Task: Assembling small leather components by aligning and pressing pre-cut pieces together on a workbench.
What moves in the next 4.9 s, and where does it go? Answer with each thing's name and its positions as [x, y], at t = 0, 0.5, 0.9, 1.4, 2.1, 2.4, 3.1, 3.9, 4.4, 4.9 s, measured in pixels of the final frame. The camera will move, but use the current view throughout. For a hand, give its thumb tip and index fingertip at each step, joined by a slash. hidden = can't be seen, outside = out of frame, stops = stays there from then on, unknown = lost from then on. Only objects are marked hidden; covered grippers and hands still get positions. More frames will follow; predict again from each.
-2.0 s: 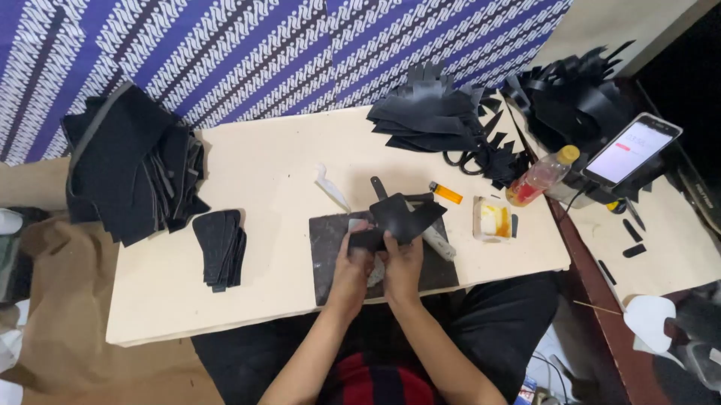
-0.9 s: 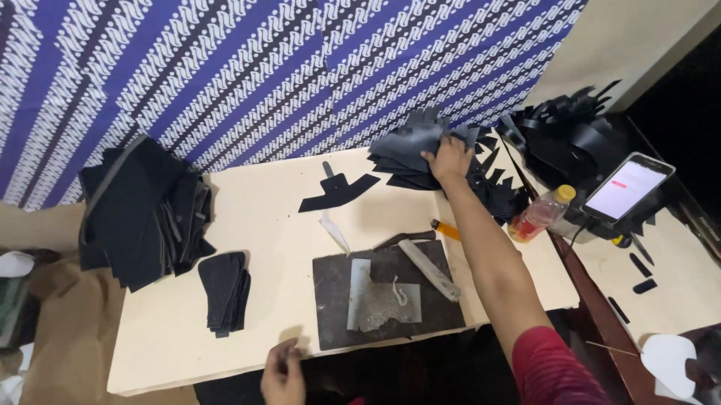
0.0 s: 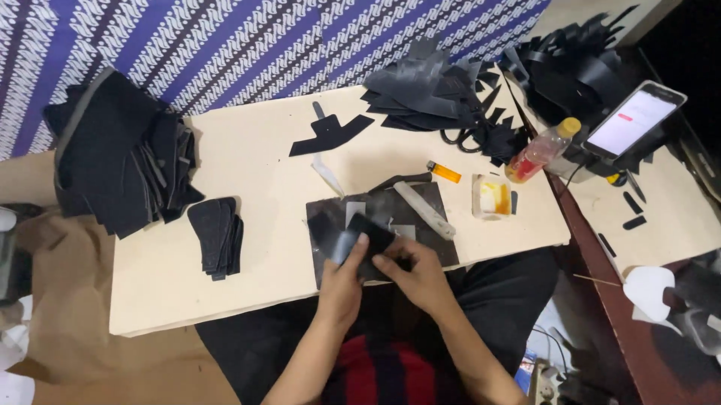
black winged leather piece: [358, 236] [352, 266] [349, 269] [345, 270] [342, 246] [351, 234] [357, 242] [360, 244] stops
left hand: [371, 230]/[366, 237] [362, 270]/[363, 252] [374, 274]/[368, 242] [376, 274]/[376, 254] [319, 267]/[312, 253] [354, 260]/[355, 237] [361, 260]/[357, 245] [360, 265]/[362, 239] [361, 264]/[356, 244] [317, 245]/[316, 234]
right hand: [372, 260]/[382, 258] [399, 258]/[392, 248] [394, 276]/[387, 262] [389, 269]/[393, 253] [350, 229]/[350, 216] [351, 217]/[355, 206] [355, 224]/[357, 219] [355, 222]/[357, 220] [361, 229]/[359, 226] [361, 230]/[361, 226]

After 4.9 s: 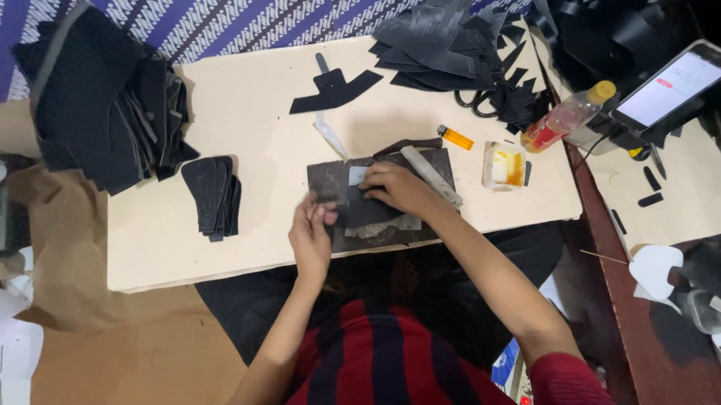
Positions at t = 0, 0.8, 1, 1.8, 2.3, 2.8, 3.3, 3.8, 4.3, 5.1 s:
hammer with pale handle: [422, 166] [422, 166] [422, 166] [422, 166] [419, 164] [422, 155] [430, 169] [383, 201] [463, 231] [432, 174]
thin metal punch: hidden [341, 193] [341, 194] [343, 195] [348, 200] [346, 199] [348, 197] [355, 196] [361, 195] [299, 180]
left hand: [316, 210]/[316, 197] [350, 194]/[350, 195] [353, 195]/[351, 196] [355, 196]/[353, 198] [357, 198]/[358, 201] [354, 198]/[356, 200] [356, 196]/[359, 198] [358, 198]/[368, 197] [364, 199]/[364, 197] [312, 184]/[321, 191]
right hand: [363, 195]/[363, 191] [366, 195]/[362, 189] [365, 195]/[361, 189] [365, 194]/[361, 191] [406, 167]/[417, 156] [416, 164]/[427, 155] [437, 173]/[425, 187] [390, 205]/[385, 203] [469, 245]/[436, 231] [426, 181]/[437, 177]

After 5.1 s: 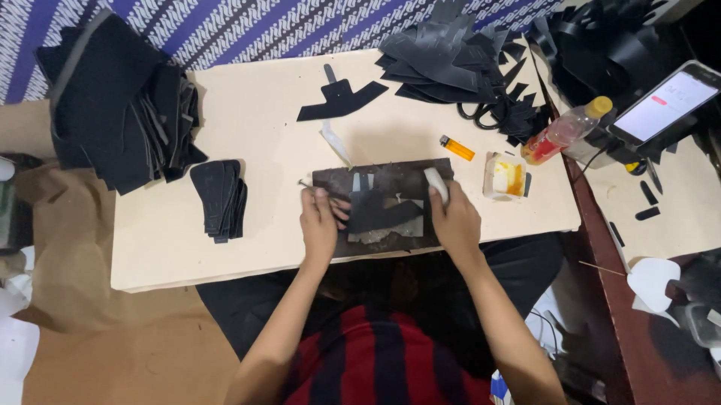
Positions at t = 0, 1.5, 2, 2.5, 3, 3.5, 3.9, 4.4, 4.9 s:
black winged leather piece: [371, 210] [375, 215] [373, 212] [373, 215] [375, 215] [376, 191] [344, 99] stops
black winged leather piece: hidden hidden hidden hidden hidden hidden hidden [436, 58] [385, 139]
hammer with pale handle: [436, 183] [395, 208] [429, 165] [427, 169] [437, 173] stops
thin metal punch: [306, 186] [369, 201] [341, 188] [343, 194] [345, 202] [299, 191] [305, 193] [306, 198] [320, 216]
left hand: [319, 190]/[327, 197] [368, 204]/[369, 207] [351, 197]/[347, 202] [362, 201]/[360, 201] [351, 207]/[356, 210] [305, 199]/[315, 201] [311, 206]/[320, 206] [311, 209]/[320, 210] [342, 215]/[357, 200]
right hand: [430, 190]/[441, 187] [399, 211]/[401, 215] [425, 171]/[440, 168] [420, 178]/[439, 162] [405, 219]/[405, 200] [382, 197]/[386, 186] [349, 111]/[366, 119] [445, 85]/[451, 61] [404, 181]/[394, 157]

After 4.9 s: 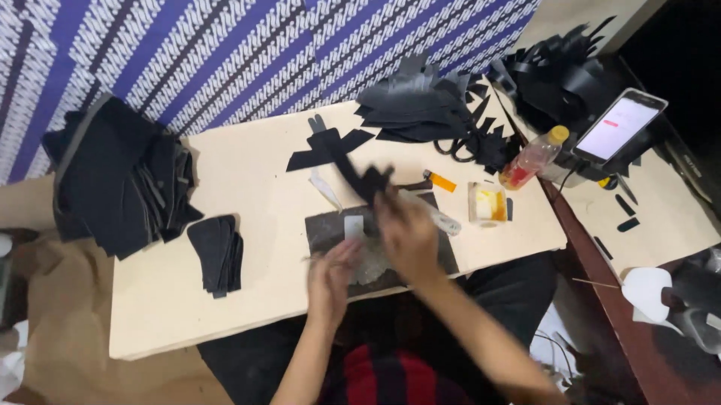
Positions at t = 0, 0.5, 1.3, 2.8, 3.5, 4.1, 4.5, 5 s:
black winged leather piece: [366, 182] [362, 272] [345, 269] [348, 264] [345, 259] [351, 256] stops
thin metal punch: [313, 260] [326, 261] hidden [314, 279] [312, 276] hidden hidden hidden
left hand: [334, 256]/[348, 240] [357, 260]/[349, 251] [374, 273]/[350, 257] [360, 283]/[327, 284] [353, 272]/[323, 280] [344, 274]/[351, 270] [340, 279]/[351, 257] [344, 279]/[355, 253]
right hand: [388, 218]/[376, 198] [399, 258]/[403, 250] [379, 284]/[374, 265] [383, 266]/[382, 250] [376, 262]/[375, 246] [359, 236]/[355, 228] [359, 242]/[353, 237] [355, 233]/[354, 227]

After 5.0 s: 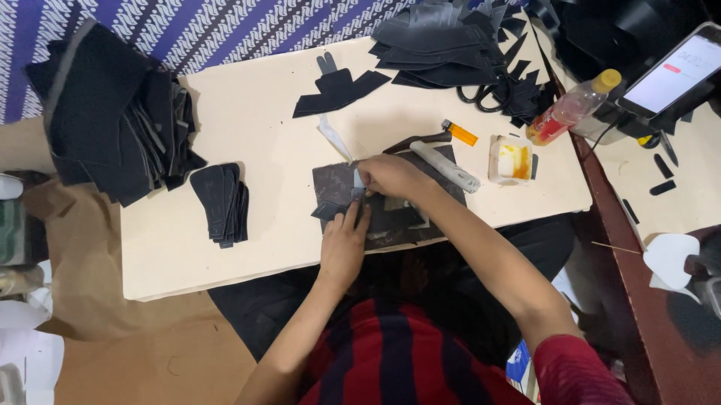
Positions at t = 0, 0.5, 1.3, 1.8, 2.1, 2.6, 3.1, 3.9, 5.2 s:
hammer with pale handle: [436, 160] [436, 160] [436, 160] [436, 160] [436, 160] [431, 156] [402, 186] [403, 176] [402, 205]
thin metal punch: hidden hidden [344, 202] [344, 202] [348, 202] [367, 200] [368, 198] [366, 197] [342, 204]
left hand: [355, 234]/[367, 208] [357, 234]/[367, 209] [365, 202]/[362, 200] [359, 200]/[361, 202] [358, 200]/[363, 202] [372, 201]/[373, 206] [374, 201]/[372, 209] [373, 201]/[370, 203] [351, 199]/[355, 199]
right hand: [368, 187]/[367, 180] [370, 194]/[372, 193] [371, 198]/[370, 194] [372, 197]/[371, 192] [371, 196]/[371, 192] [409, 166]/[423, 140] [404, 193]/[408, 202] [395, 189]/[407, 176] [400, 210]/[403, 215]

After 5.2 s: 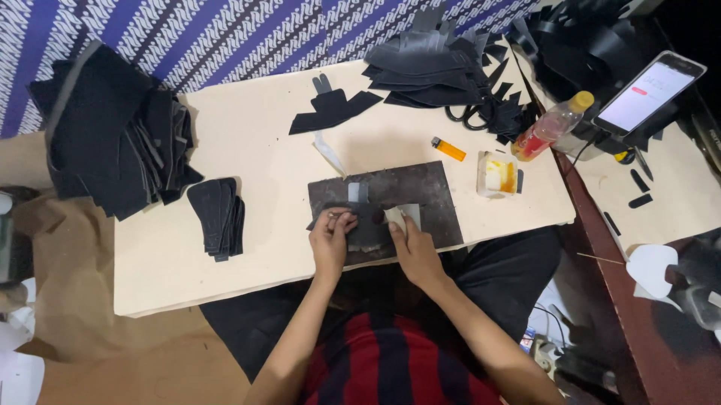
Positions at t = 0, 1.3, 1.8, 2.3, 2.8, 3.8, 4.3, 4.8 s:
black winged leather piece: [364, 224] [367, 226] [367, 226] [362, 204] [347, 108] [338, 109] stops
black winged leather piece: hidden hidden hidden hidden hidden [415, 49] [356, 203] [366, 245]
hammer with pale handle: [394, 218] [397, 227] [418, 168] [411, 169] [415, 171] stops
thin metal punch: [336, 217] [353, 216] [337, 179] [322, 144] [307, 110] [292, 190] hidden hidden
left hand: [344, 212]/[349, 212] [359, 215]/[358, 219] [356, 226]/[351, 227] [346, 210]/[343, 212] [318, 116]/[315, 125] [292, 191]/[304, 196] [346, 236]/[354, 215] [373, 228]/[355, 227]
right hand: [392, 222]/[395, 228] [396, 237]/[407, 250] [414, 176]/[426, 167] [412, 180]/[424, 166] [413, 184]/[426, 165] [413, 72]/[416, 62] [371, 223]/[376, 220] [389, 232]/[403, 223]

